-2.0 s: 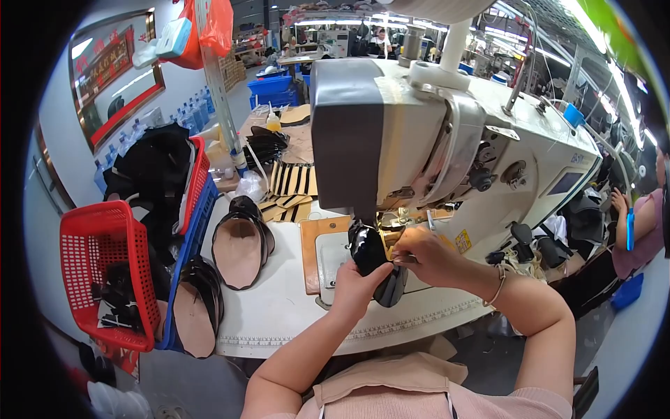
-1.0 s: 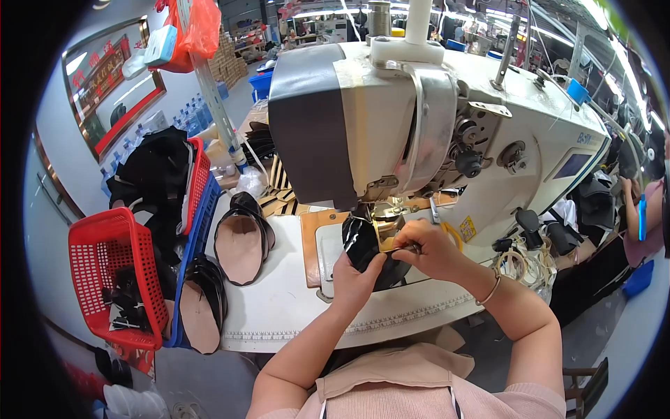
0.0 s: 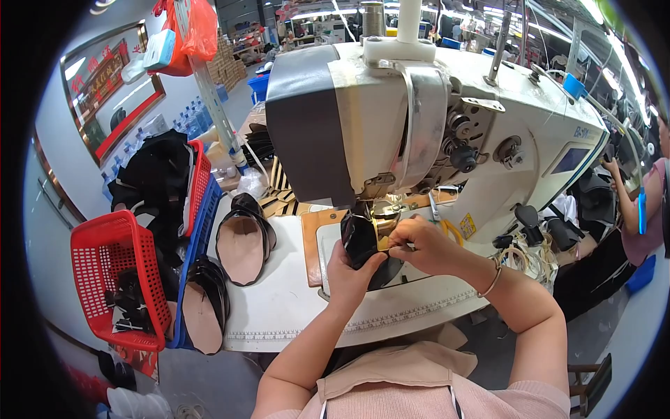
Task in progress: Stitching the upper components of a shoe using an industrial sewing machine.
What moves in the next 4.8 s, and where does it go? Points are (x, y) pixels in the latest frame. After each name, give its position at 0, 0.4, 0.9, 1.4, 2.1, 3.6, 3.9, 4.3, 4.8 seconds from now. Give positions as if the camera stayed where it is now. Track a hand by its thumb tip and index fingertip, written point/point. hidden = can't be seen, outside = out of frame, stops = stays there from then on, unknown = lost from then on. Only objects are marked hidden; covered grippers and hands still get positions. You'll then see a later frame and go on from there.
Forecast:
small metal thread snips: (407, 247) (409, 242) (410, 242) (406, 244) (405, 251) (409, 239) (411, 242) (412, 235) (415, 227)
left hand: (382, 253)/(363, 239) (385, 252)/(371, 240) (380, 252)/(364, 236) (377, 254)/(359, 238) (380, 254)/(362, 239) (369, 252)/(365, 240) (370, 256)/(366, 244) (365, 242)/(362, 233) (363, 236)/(358, 228)
right hand: (394, 254)/(399, 248) (392, 252)/(398, 244) (390, 258)/(395, 241) (387, 256)/(392, 246) (396, 253)/(393, 245) (390, 247)/(394, 245) (391, 248)/(395, 250) (388, 239)/(394, 237) (390, 229)/(410, 223)

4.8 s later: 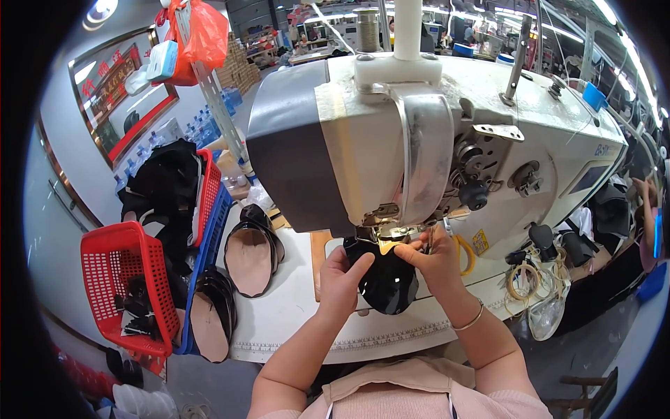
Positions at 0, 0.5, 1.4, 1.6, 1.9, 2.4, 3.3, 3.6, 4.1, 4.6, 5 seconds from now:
small metal thread snips: (425, 246) (457, 231) (399, 267) (396, 265) (392, 269) (389, 265) (383, 259) (384, 259) (401, 251) hidden hidden
left hand: (371, 254)/(365, 245) (375, 251)/(366, 239) (375, 248)/(371, 238) (374, 243)/(371, 232) (370, 242)/(367, 229) (391, 230)/(380, 223) (370, 215)/(355, 211) (369, 220)/(361, 219) (352, 231)/(344, 234) (358, 242)/(347, 235) (362, 227)/(352, 226)
right hand: (399, 248)/(420, 242) (419, 238)/(422, 229) (396, 258)/(391, 238) (394, 259)/(391, 237) (391, 258)/(393, 239) (395, 250)/(395, 237) (382, 245)/(381, 232) (380, 246)/(381, 233) (388, 251)/(396, 235) (398, 244)/(397, 225) (397, 237)/(393, 222)

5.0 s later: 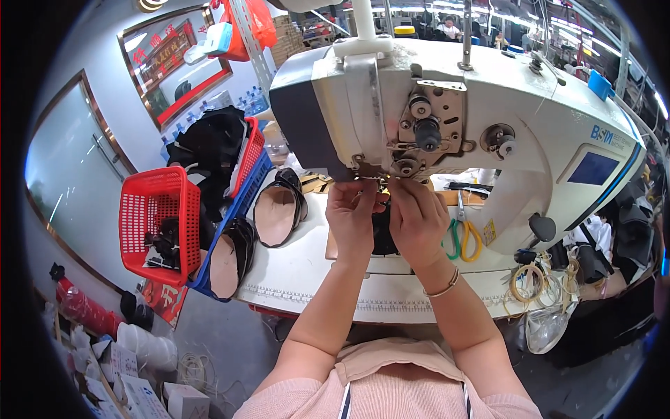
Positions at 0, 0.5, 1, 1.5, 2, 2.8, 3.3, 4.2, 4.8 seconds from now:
black patent shoe upper with tan lining: (382, 228) (382, 228) (382, 228) (400, 219) (392, 220) (417, 217) (417, 217) (379, 226) (369, 224)
left hand: (371, 185)/(363, 184) (376, 182)/(366, 184) (374, 189)/(362, 185) (388, 186)/(373, 150) (367, 189)/(365, 143) (331, 205)/(330, 190) (321, 219)/(321, 205) (374, 208)/(372, 196) (362, 196)/(370, 190)
right hand: (398, 197)/(394, 181) (398, 189)/(395, 182) (402, 193)/(404, 186) (410, 229)/(421, 221) (410, 234)/(421, 225) (365, 170)/(378, 176) (363, 189)/(373, 182) (401, 219)/(395, 198) (414, 221)/(395, 200)

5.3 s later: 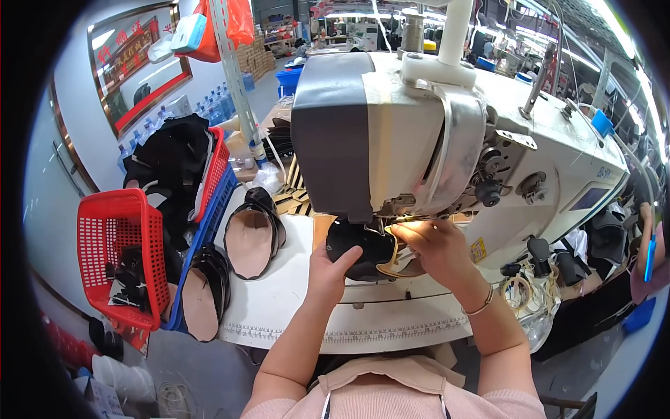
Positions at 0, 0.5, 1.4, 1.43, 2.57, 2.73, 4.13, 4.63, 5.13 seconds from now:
black patent shoe upper with tan lining: (371, 249) (369, 248) (397, 259) (396, 260) (400, 262) (396, 261) (391, 254) (394, 254) (395, 249)
left hand: (357, 249)/(351, 233) (355, 241)/(349, 221) (359, 244)/(367, 233) (358, 242)/(365, 231) (365, 243)/(379, 232) (364, 246)/(380, 236) (371, 245)/(376, 240) stops
right hand: (414, 244)/(397, 228) (410, 249)/(399, 230) (417, 252)/(418, 229) (414, 253)/(420, 228) (398, 249)/(408, 246) (404, 260)/(413, 242) (416, 248)/(408, 234) (420, 245)/(409, 231) (418, 239)/(409, 226)

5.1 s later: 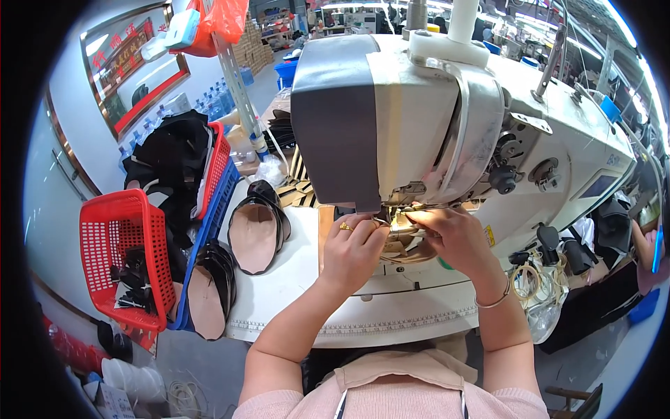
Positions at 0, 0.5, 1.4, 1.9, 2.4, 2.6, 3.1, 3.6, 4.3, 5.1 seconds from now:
black patent shoe upper with tan lining: (402, 240) (387, 234) (366, 238) (370, 236) (371, 235) (369, 236) (370, 235) (371, 237) (370, 240) (375, 246)
small metal thread snips: hidden hidden hidden hidden (412, 270) (410, 271) (408, 273) (413, 269) (420, 255) hidden
left hand: (378, 236)/(383, 229) (360, 225)/(354, 206) (365, 237)/(357, 214) (369, 235)/(357, 216) (369, 233)/(354, 215) (366, 232)/(356, 218) (369, 235)/(358, 220) (371, 239)/(363, 226) (372, 245)/(362, 228) (364, 253)/(361, 234)
right hand: (425, 229)/(415, 215) (425, 228)/(414, 214) (411, 250)/(398, 232) (413, 248)/(409, 235) (398, 266)/(408, 246) (396, 266)/(407, 245) (409, 261)/(402, 238) (418, 255)/(407, 234) (421, 242)/(409, 224) (422, 239)/(404, 228)

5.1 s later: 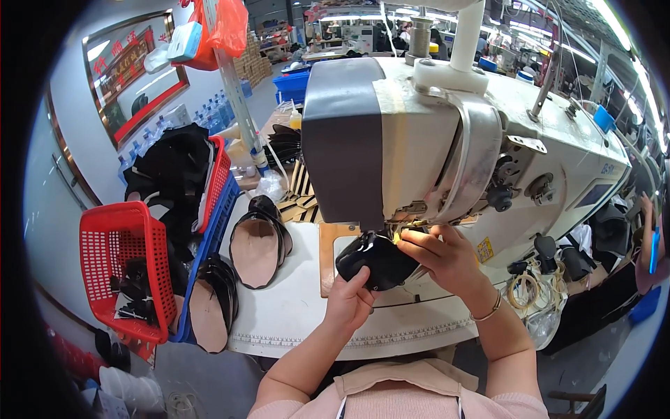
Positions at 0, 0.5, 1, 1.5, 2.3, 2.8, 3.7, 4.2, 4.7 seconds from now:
black patent shoe upper with tan lining: (377, 260) (377, 257) (373, 251) (374, 248) (386, 249) (389, 250) (393, 261) stops
small metal thread snips: hidden hidden hidden hidden (407, 281) (391, 287) (426, 285) (432, 280) (426, 281)
left hand: (366, 267)/(363, 248) (369, 268)/(365, 250) (362, 255)/(362, 240) (378, 252)/(372, 237) (381, 244)/(374, 236) (383, 245)/(372, 226) (388, 252)/(376, 232) (390, 249)/(379, 233) (382, 244)/(376, 231)
right hand: (423, 253)/(405, 242) (419, 250)/(405, 234) (419, 250)/(405, 233) (419, 263)/(403, 240) (412, 280)/(402, 250) (401, 283)/(400, 250) (405, 285)/(416, 283) (411, 282)/(419, 281) (405, 282)/(416, 283)

